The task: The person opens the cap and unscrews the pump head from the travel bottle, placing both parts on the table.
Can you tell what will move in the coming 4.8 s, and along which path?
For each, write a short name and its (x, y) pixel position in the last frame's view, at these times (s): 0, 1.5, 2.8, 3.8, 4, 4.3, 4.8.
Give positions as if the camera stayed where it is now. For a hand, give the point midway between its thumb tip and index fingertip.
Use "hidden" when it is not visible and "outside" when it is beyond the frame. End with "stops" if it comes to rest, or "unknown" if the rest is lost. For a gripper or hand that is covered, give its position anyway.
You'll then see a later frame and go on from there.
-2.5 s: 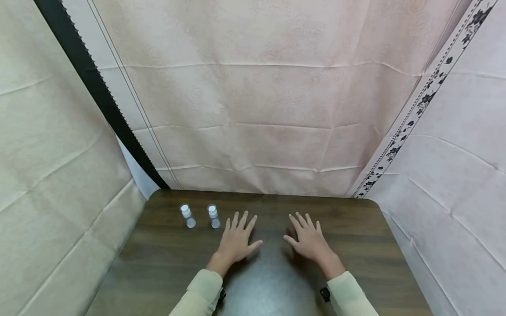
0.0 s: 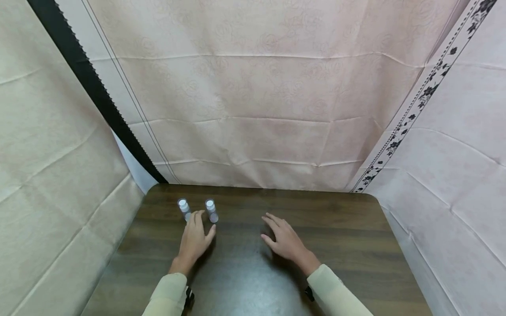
small clear travel bottle: (213, 214) (212, 213) (216, 210) (228, 206) (235, 204) (240, 205) (252, 208)
clear plastic cap: (210, 204) (210, 203) (218, 201) (237, 196) (244, 197) (252, 198) (265, 203)
white pump head: (210, 206) (211, 206) (217, 203) (234, 199) (241, 200) (249, 200) (260, 205)
left hand: (207, 218) (213, 210) (218, 209) (231, 204) (236, 205) (242, 206) (252, 209)
right hand: (260, 226) (242, 230) unknown

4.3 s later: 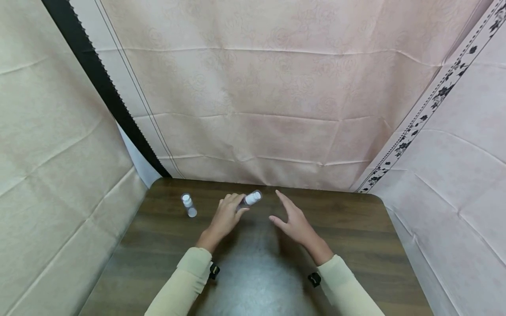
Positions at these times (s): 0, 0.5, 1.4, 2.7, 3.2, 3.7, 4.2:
small clear travel bottle: (244, 203) (257, 206) (264, 210) (273, 213) (276, 218) stops
clear plastic cap: (257, 196) (269, 201) (278, 209) (288, 214) (291, 219) (294, 221) (295, 223)
white pump head: (253, 198) (265, 203) (273, 209) (283, 213) (286, 218) stops
left hand: (247, 204) (256, 207) (263, 209) (270, 213) (273, 218) stops
right hand: (272, 204) (270, 202) (269, 208) (278, 214) (281, 219) stops

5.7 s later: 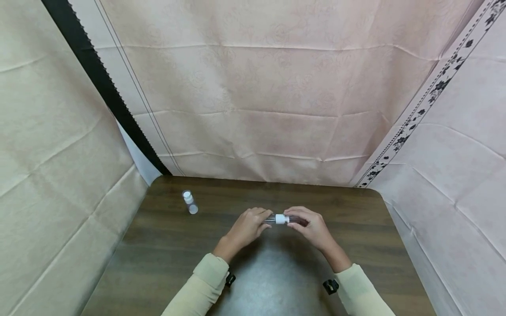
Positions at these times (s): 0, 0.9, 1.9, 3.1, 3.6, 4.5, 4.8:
small clear travel bottle: (270, 219) (261, 216) (258, 216) (257, 218) (256, 219) (260, 220) (263, 219)
clear plastic cap: (294, 219) (296, 206) (287, 205) (283, 208) (282, 208) (286, 207) (286, 207)
white pump head: (281, 219) (272, 215) (268, 215) (268, 216) (267, 217) (271, 218) (274, 217)
left hand: (271, 220) (261, 217) (258, 217) (258, 219) (257, 220) (259, 220) (262, 220)
right hand: (284, 220) (290, 206) (282, 205) (280, 209) (279, 210) (284, 208) (286, 208)

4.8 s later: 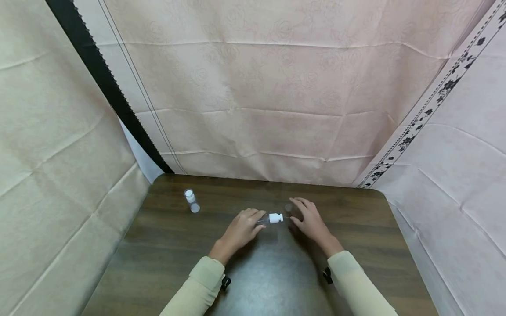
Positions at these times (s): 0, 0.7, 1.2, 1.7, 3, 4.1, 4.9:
small clear travel bottle: (265, 219) (272, 219) (276, 219) (280, 221) stops
white pump head: (276, 218) (283, 218) (286, 219) (291, 220) stops
left hand: (264, 220) (270, 220) (273, 219) (278, 220) stops
right hand: (288, 208) (290, 210) (286, 215) (286, 218) (287, 220) (286, 223) (288, 216)

